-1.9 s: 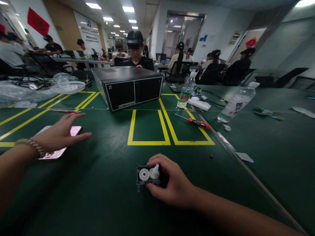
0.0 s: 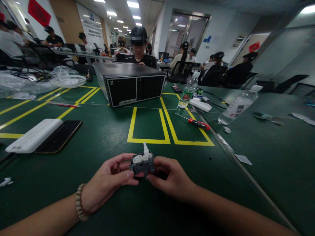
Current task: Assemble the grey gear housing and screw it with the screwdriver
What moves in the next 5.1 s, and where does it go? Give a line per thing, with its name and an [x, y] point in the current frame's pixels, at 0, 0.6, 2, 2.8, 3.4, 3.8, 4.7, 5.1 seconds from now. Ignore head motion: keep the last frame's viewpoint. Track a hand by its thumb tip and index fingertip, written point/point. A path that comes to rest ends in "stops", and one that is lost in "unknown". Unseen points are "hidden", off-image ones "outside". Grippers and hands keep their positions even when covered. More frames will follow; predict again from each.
left hand: [136, 172]/[138, 156] [137, 177]/[141, 157] [138, 177]/[141, 157] [137, 176]/[141, 157] [137, 177]/[141, 157] [137, 178]/[138, 158] [138, 179]/[135, 159] [137, 173]/[131, 156]
right hand: [146, 180]/[146, 174] [147, 177]/[147, 176] [149, 176]/[149, 179] [149, 176]/[149, 180] [151, 175]/[149, 178] [202, 156]/[195, 148] [198, 164]/[190, 160] [179, 140]/[176, 140]

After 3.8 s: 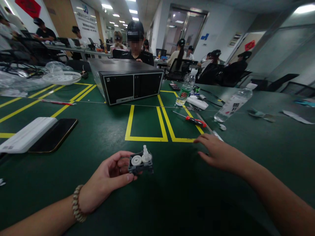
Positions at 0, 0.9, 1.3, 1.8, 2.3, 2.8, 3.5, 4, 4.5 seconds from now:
grey gear housing with white gears: [141, 163] [140, 164] [137, 159] [137, 159] [137, 160] [137, 160] [137, 160] [137, 160] [133, 158]
red and black screwdriver: [190, 119] [190, 119] [190, 119] [190, 119] [192, 120] [195, 117] [187, 123] [188, 123] [183, 139]
left hand: [135, 175]/[136, 156] [136, 176]/[132, 157] [135, 170]/[128, 154] [134, 169]/[129, 154] [135, 170]/[129, 154] [135, 170]/[130, 155] [134, 169]/[130, 155] [134, 169]/[131, 155] [133, 171]/[126, 156]
right hand: [199, 152]/[192, 145] [195, 160]/[186, 157] [176, 137]/[174, 137] [175, 122]/[173, 121] [195, 127]/[196, 120] [203, 113]/[202, 118] [195, 116]/[194, 120] [197, 114]/[196, 119] [200, 128]/[193, 133]

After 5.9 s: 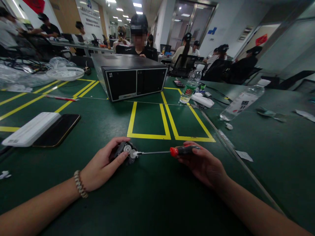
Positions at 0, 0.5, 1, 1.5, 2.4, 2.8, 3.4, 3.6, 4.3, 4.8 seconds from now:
left hand: [127, 152]/[129, 140] [130, 156]/[128, 140] [130, 157]/[128, 141] [130, 159]/[128, 141] stops

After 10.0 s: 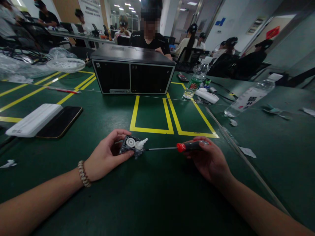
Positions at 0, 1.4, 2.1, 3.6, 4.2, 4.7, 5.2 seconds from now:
left hand: [133, 151]/[131, 135] [134, 154]/[133, 137] [133, 155]/[133, 138] [133, 156]/[136, 139] stops
right hand: [198, 140]/[195, 139] [199, 142]/[199, 140] [200, 146]/[195, 140] [196, 143]/[190, 145] [195, 142]/[189, 142] [193, 140]/[190, 146] [195, 153]/[190, 146]

